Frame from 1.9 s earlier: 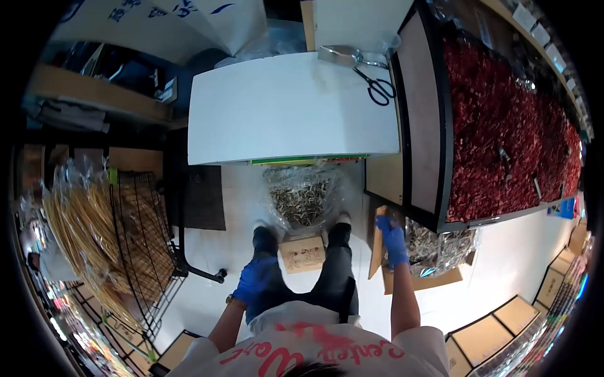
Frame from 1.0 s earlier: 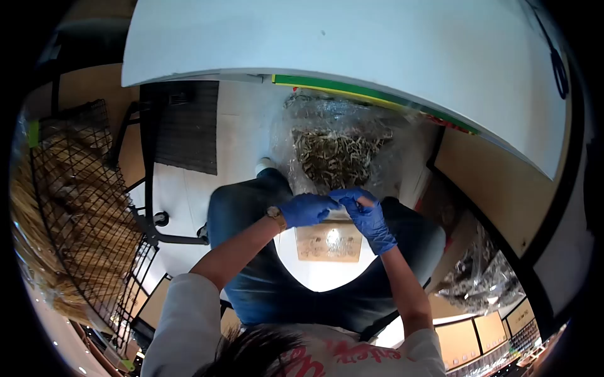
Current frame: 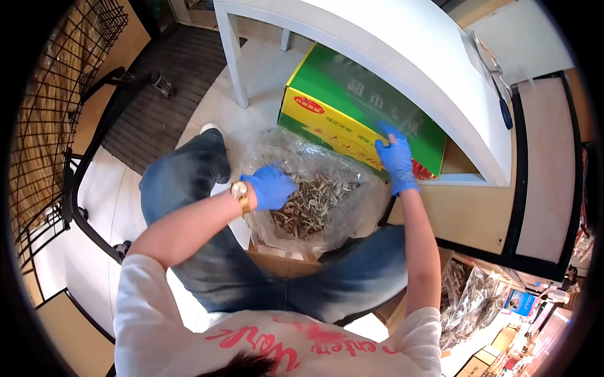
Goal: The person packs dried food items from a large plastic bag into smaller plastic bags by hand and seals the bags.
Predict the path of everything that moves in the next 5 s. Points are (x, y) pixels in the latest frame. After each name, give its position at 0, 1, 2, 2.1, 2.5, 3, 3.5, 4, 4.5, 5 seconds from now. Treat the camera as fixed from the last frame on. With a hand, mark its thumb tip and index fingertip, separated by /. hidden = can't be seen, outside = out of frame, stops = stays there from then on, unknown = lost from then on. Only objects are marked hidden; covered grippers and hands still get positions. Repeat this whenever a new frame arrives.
small clear plastic bag: (373, 99) (360, 109) (436, 160) (434, 162) (429, 159) (409, 169) (396, 172) (391, 175) (384, 174) (370, 171)
large plastic bag of dried food: (310, 196) (318, 216) stops
left hand: (278, 197)/(282, 192) (349, 199)/(355, 173) (357, 186)/(351, 181) (353, 191)/(347, 186) (351, 198)/(345, 188) (356, 206)/(361, 198) (346, 217)/(339, 208) (341, 222)/(336, 213) (343, 207)/(339, 201) (335, 207)/(332, 200)
right hand: (377, 141)/(382, 122) (393, 152)/(392, 146) (373, 197)/(378, 156) (369, 211)/(374, 159) (372, 201)/(364, 168) (360, 198)/(362, 197) (347, 206)/(344, 200) (344, 212)/(340, 212) (348, 205)/(344, 198) (338, 203)/(334, 189)

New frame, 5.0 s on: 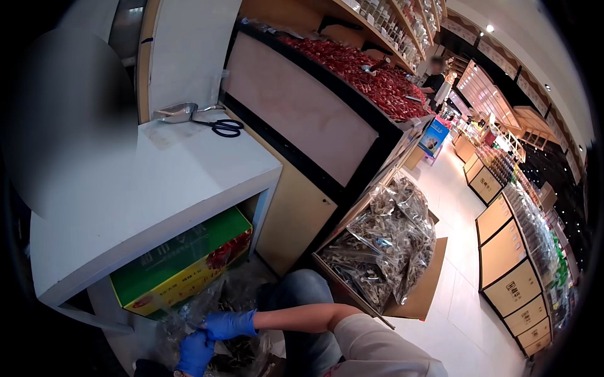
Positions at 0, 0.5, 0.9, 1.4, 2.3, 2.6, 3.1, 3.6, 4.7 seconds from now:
small clear plastic bag: (184, 312) (191, 316) (179, 310) (222, 335) (513, 340) (560, 281) (521, 217) (492, 157) (468, 126)
left hand: (212, 339)/(207, 338) (211, 344)/(207, 343) (189, 331)/(186, 332) (103, 360)/outside (518, 348)/(507, 370) (558, 276)/(554, 287) (519, 211)/(519, 219) (491, 155)/(492, 159) (470, 130)/(472, 133)
right hand: (210, 335)/(201, 329) (211, 351)/(207, 343) (182, 290)/(178, 289) (447, 319)/(444, 318) (540, 331)/(536, 333) unknown

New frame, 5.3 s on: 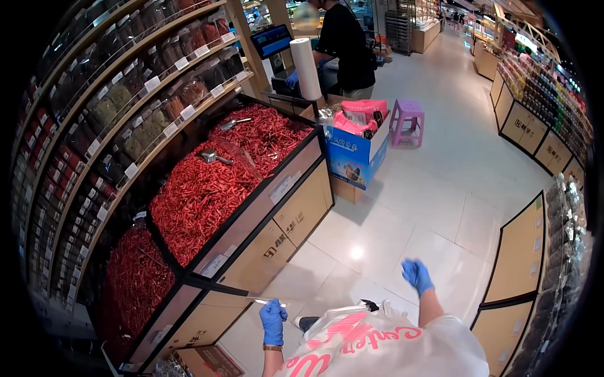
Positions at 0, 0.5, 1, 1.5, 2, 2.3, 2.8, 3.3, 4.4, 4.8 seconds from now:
small clear plastic bag: (264, 302) (279, 305) (278, 319) (242, 329) (243, 335) (245, 353) outside outside hidden outside
left hand: (276, 298)/(281, 309) (269, 303)/(278, 315) (277, 316)/(287, 328) (243, 330)/(253, 341) (241, 332)/(251, 343) (246, 348)/(253, 349) outside outside unknown
right hand: (418, 272)/(409, 270) (417, 305)/(415, 305) (402, 295)/(398, 297) (393, 334)/(387, 334) (367, 295)/(362, 297) (246, 359)/(247, 357) outside outside unknown

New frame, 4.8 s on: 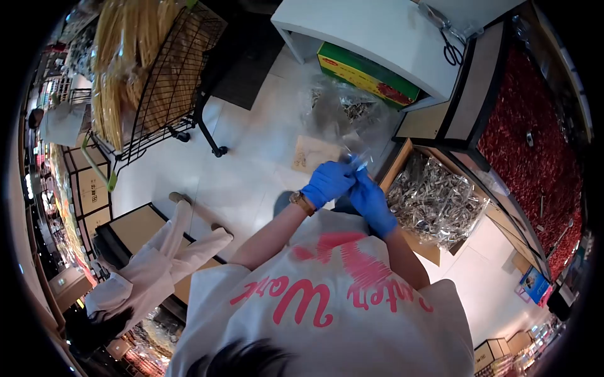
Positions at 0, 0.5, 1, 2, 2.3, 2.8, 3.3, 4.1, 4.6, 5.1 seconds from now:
small clear plastic bag: (342, 137) (313, 85) (317, 88) (333, 97) (323, 104) (301, 66) (302, 78) (312, 93) (312, 93) (319, 93)
large plastic bag of dried food: (351, 108) (351, 108) (351, 108) (351, 108) (351, 108) (334, 105) (344, 111) (345, 118) (336, 108) (342, 121)
left hand: (352, 175)/(351, 173) (301, 91)/(299, 94) (323, 105)/(321, 103) (334, 94)/(345, 78) (326, 99)/(333, 87) (299, 56)/(298, 53) (308, 86)/(311, 83) (317, 103)/(318, 98) (316, 103)/(318, 98) (322, 103)/(325, 98)
right hand: (361, 174)/(351, 159) (314, 101)/(320, 95) (311, 93)/(319, 87) (335, 91)/(334, 88) (330, 95)/(326, 92) (348, 86)/(347, 83) (332, 80)/(329, 79) (333, 105)/(335, 104) (339, 73)/(338, 68) (367, 112)/(370, 111)

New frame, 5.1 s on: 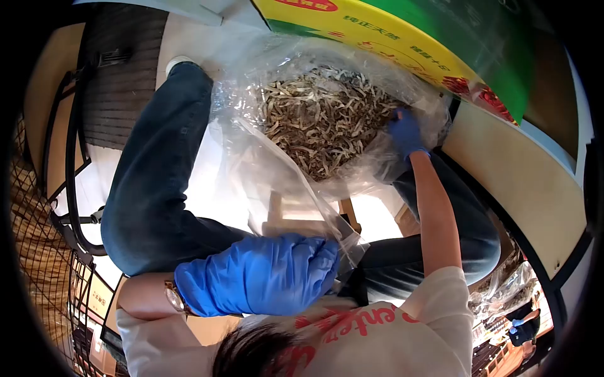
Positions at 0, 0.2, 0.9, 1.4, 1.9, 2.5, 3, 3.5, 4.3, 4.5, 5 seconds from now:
small clear plastic bag: (288, 198) (317, 204) (297, 219) (171, 203) (152, 193) (118, 200) (123, 219) (177, 146) (138, 239) (137, 229) (134, 209)
large plastic bag of dried food: (326, 118) (328, 118) (337, 108) (349, 131) (348, 127) (356, 128) (351, 136) (321, 142) (331, 158) (345, 139) (344, 159)
left hand: (319, 266)/(326, 242) (337, 275)/(353, 256) (274, 228)/(295, 209) (108, 147)/(85, 119) (102, 155)/(81, 131) (57, 154)/(41, 129) (57, 175)/(32, 158) (95, 140)/(82, 98) (93, 198)/(64, 169) (89, 186)/(64, 159) (103, 177)/(81, 147)
right hand: (390, 120)/(394, 112) (403, 120)/(408, 115) (340, 172)/(338, 163) (383, 217)/(371, 202) (253, 174)/(283, 131) (429, 168)/(434, 143) (409, 191)/(419, 164) (368, 130)/(399, 103) (450, 159)/(439, 141) (479, 146)/(474, 128) (318, 152)/(309, 124)

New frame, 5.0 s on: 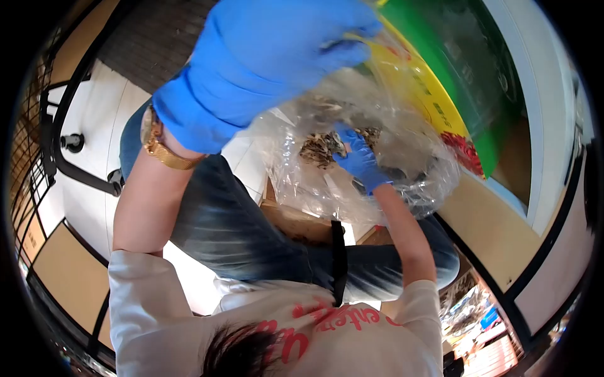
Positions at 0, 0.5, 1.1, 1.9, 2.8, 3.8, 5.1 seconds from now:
small clear plastic bag: (349, 85) (339, 61) (364, 161) (362, 178) (364, 177) (371, 181) (381, 180)
handful of dried food strips: hidden hidden hidden (442, 200) (413, 189) (374, 185) (371, 187)
left hand: (372, 52)/(377, 27) (312, 48)/(321, 31) (382, 148)/(400, 123) (370, 169)/(386, 151) (377, 167)/(393, 150) (382, 171)/(400, 151) (384, 174)/(403, 155)
right hand: (334, 155)/(337, 129) (325, 121)/(332, 103) (350, 154)/(361, 139) (430, 186)/(451, 190) (398, 200)/(424, 177) (419, 200)/(427, 181) (329, 288)/(325, 286)

